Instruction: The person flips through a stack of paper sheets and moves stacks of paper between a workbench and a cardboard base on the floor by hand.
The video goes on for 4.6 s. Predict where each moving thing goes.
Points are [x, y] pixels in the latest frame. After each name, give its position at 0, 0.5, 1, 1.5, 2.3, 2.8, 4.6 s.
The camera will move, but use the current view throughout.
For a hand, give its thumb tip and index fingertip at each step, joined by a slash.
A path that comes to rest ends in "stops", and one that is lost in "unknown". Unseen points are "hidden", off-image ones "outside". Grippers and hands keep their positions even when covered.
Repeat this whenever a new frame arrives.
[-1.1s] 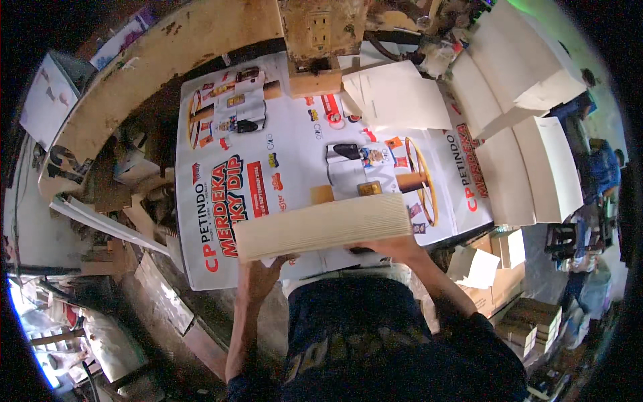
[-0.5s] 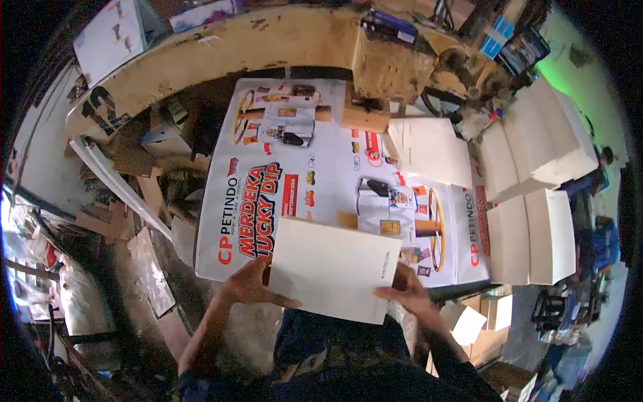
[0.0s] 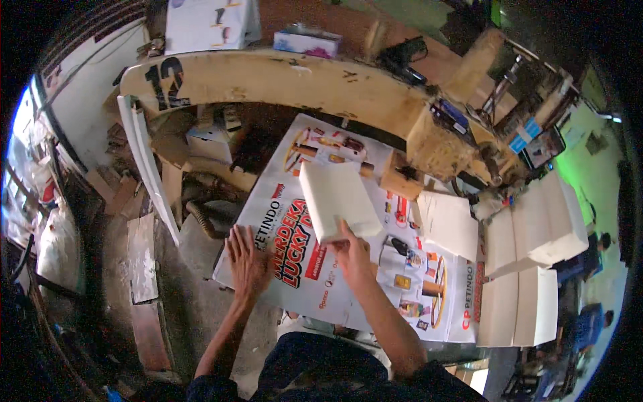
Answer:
stack of cream paper sheets: [339, 201] [313, 157] [321, 156] stops
black bag with strap: hidden hidden outside outside [212, 369] [253, 368] hidden
left hand: [267, 247]/[243, 226] [261, 253]/[239, 231] [143, 366]/[130, 378] outside [150, 376]/[142, 363] [248, 367]/[247, 353] [406, 349]/[410, 341]
right hand: [343, 222]/[339, 219] [300, 185]/[302, 174] [308, 220]/[314, 204] [308, 222]/[312, 208] [182, 359]/[193, 368] [190, 390]/[191, 379] [434, 376]/[428, 369]

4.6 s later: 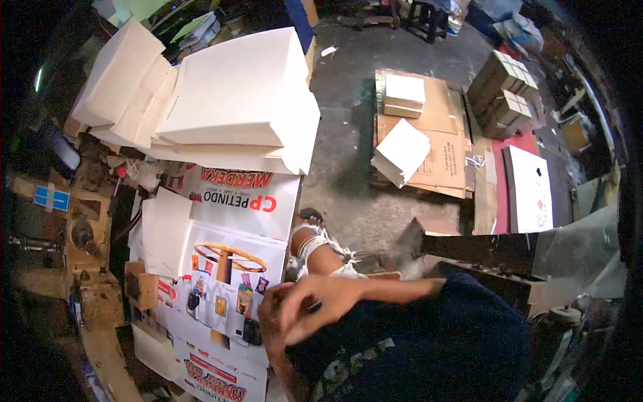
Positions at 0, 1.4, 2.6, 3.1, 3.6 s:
left hand: [296, 294]/[290, 283] [374, 181]/[370, 178] [373, 80]/[368, 92] [380, 84]/[380, 101] [368, 96]/[361, 110]
right hand: [300, 330]/[292, 330] [396, 200]/[401, 206] [421, 96]/[423, 104] unknown

